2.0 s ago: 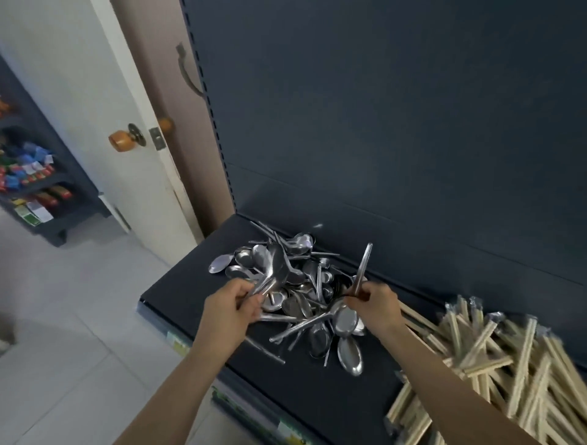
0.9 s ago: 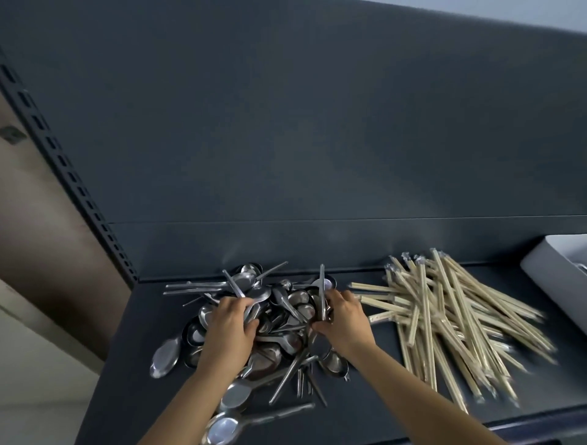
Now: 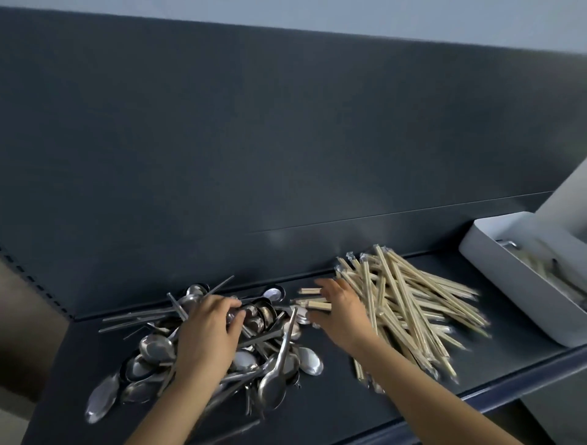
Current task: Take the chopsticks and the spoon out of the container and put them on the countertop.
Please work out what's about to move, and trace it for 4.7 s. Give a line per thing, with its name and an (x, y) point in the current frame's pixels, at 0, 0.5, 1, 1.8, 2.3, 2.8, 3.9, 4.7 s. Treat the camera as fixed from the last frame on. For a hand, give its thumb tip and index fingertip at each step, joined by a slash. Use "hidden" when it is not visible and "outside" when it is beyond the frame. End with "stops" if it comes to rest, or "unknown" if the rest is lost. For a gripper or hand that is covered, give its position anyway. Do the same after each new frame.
metal spoon and thin utensil: hidden (503, 243) (503, 243) (503, 243) (482, 244) (491, 251) (569, 219) (553, 227)
stack of metal soup spoons: hidden outside outside outside outside outside outside (579, 260)
left hand: (243, 315)/(238, 307) (406, 319)/(399, 300) (559, 301)/(546, 285) (518, 247)/(513, 240) (518, 240)/(504, 240) (505, 243)/(495, 238) outside (567, 237)/(570, 237)
right hand: (306, 309)/(315, 275) (500, 304)/(498, 275) outside (543, 248)/(530, 232) (503, 245)/(490, 241) (510, 251)/(502, 252) (585, 238)/outside (574, 241)/(577, 237)

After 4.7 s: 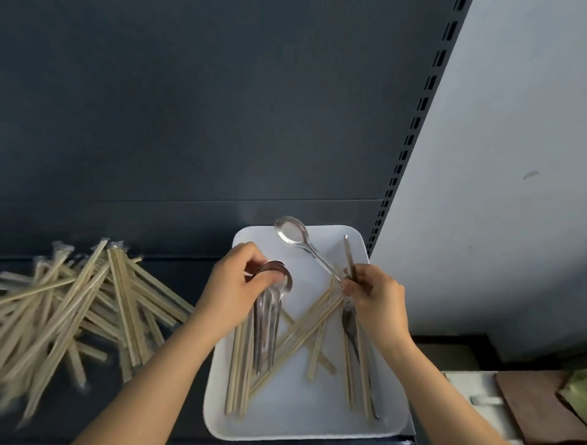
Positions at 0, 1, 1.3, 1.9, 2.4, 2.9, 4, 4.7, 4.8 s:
metal spoon and thin utensil: (315, 253) outside outside outside outside outside hidden hidden hidden
stack of metal soup spoons: (268, 312) outside outside outside outside outside hidden hidden hidden
left hand: (281, 272)/(266, 273) outside outside outside outside outside outside (199, 321)/(214, 292) (232, 306)/(246, 278)
right hand: (346, 280)/(343, 275) outside outside outside outside outside outside/(25, 297) (274, 361)/(295, 331) (306, 340)/(319, 317)

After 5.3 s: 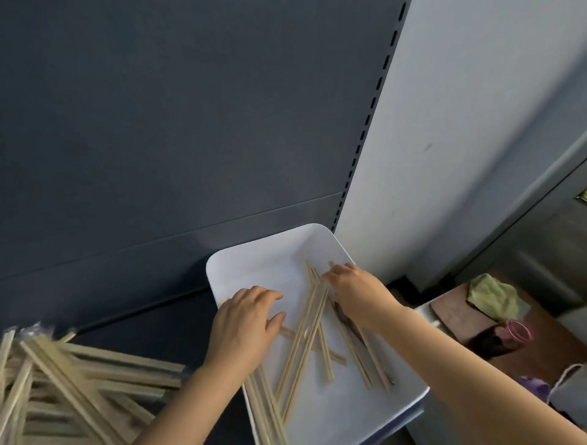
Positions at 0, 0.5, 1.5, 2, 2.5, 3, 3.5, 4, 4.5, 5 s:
long metal spoon: (358, 338) (353, 331) (263, 272) (260, 276) (260, 275) (233, 268) (106, 350) outside hidden outside
bunch of wrapped chopsticks: (307, 339) (307, 339) (307, 342) (307, 337) (314, 340) (313, 307) (288, 250) (97, 315) outside outside
left hand: (286, 305)/(284, 283) (288, 303)/(276, 284) (255, 281)/(268, 300) (257, 283)/(268, 300) (256, 281)/(267, 299) (232, 277)/(252, 291) (113, 354)/(153, 357) outside outside outside
right hand: (340, 288)/(324, 277) (334, 279)/(324, 285) (304, 311)/(322, 267) (296, 312)/(324, 263) (293, 315)/(301, 285) (290, 283)/(301, 264) (262, 231)/(270, 206) outside/(4, 257) outside outside

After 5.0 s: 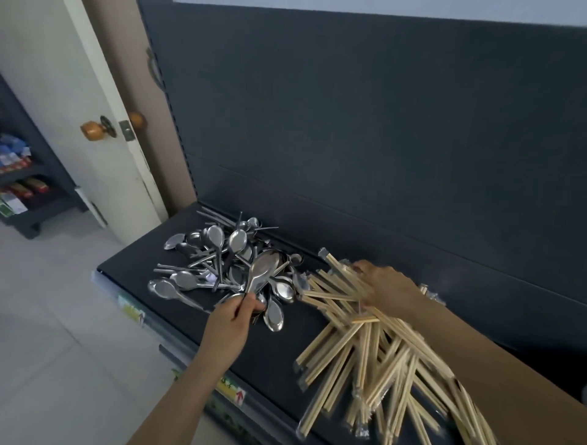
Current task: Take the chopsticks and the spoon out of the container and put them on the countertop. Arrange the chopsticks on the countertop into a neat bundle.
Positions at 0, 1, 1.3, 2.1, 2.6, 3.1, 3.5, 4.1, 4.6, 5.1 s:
long metal spoon: (252, 287) (272, 266) stops
small bunch of wrapped chopsticks: outside outside outside outside outside outside outside outside (522, 404) (382, 313)
left hand: (251, 291)/(266, 305) (261, 271)/(262, 257) (276, 280)/(275, 266) outside outside outside outside outside/(585, 411) (392, 396)/(379, 352) (336, 323)/(340, 282)
right hand: (361, 303)/(354, 266) (374, 305)/(378, 288) (401, 323)/(409, 300) outside outside outside outside outside (520, 408)/(502, 385) (412, 343)/(409, 314)

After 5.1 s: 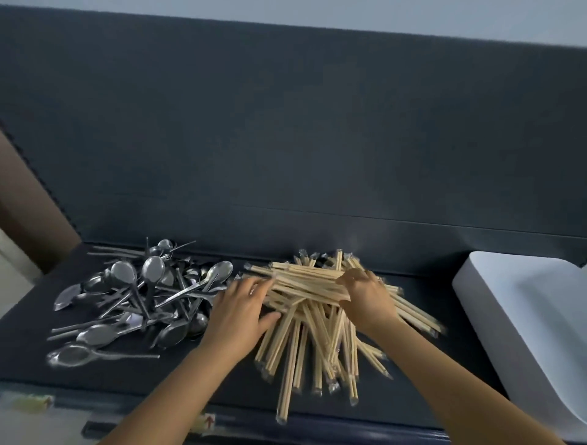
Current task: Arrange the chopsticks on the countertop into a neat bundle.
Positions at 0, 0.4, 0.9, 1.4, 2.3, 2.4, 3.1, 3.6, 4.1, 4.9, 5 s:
thick bundle of wrapped chopsticks: hidden hidden (331, 283) (354, 281) (357, 291) (353, 291) (366, 283) (403, 288) (394, 279) (442, 254) (432, 255)
left hand: (282, 306)/(274, 269) (298, 310)/(294, 275) (298, 308)/(285, 275) (334, 304)/(325, 279) (343, 301)/(337, 274) (348, 299)/(337, 276) (356, 322)/(357, 289) (359, 316)/(355, 284) (397, 312)/(393, 284) (447, 240)/(435, 221) (469, 242)/(453, 229)
right hand: (345, 298)/(336, 276) (343, 298)/(349, 265) (339, 292)/(350, 275) (371, 292)/(373, 281) (359, 301)/(383, 285) (353, 310)/(379, 286) (374, 304)/(386, 307) (421, 316)/(425, 310) (418, 309)/(415, 295) (413, 290)/(417, 277) (405, 295)/(407, 276)

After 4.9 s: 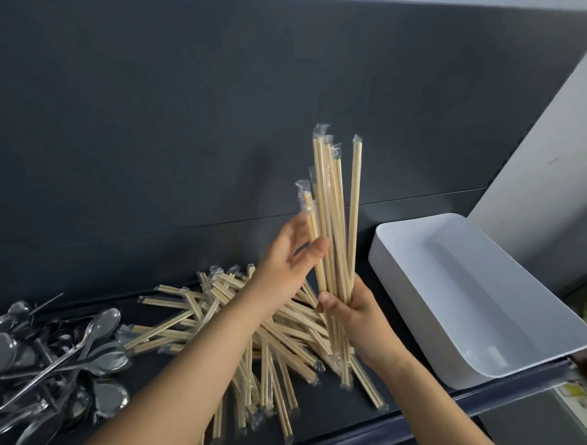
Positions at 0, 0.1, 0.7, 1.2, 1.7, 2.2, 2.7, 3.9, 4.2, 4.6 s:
thick bundle of wrapped chopsticks: (334, 252) (324, 256) (327, 289) (275, 270) (267, 273) (314, 267) (373, 298) (363, 313) stops
a few wrapped chopsticks: hidden hidden hidden hidden hidden hidden (272, 295) (279, 306) (275, 305) (265, 294)
left hand: (330, 241)/(323, 215) (350, 239)/(340, 221) (347, 270)/(348, 235) (263, 238)/(248, 219) (276, 252)/(277, 249) (341, 267)/(338, 268) (357, 335)/(355, 304) (259, 336)/(248, 301) (255, 337)/(244, 309) (253, 336)/(246, 299)
right hand: (318, 293)/(318, 280) (310, 302)/(309, 279) (314, 342)/(329, 290) (374, 293)/(348, 294) (331, 286)/(322, 279) (332, 335)/(329, 307) (389, 340)/(396, 331) (311, 337)/(316, 321) (311, 332)/(316, 321) (267, 313)/(286, 287)

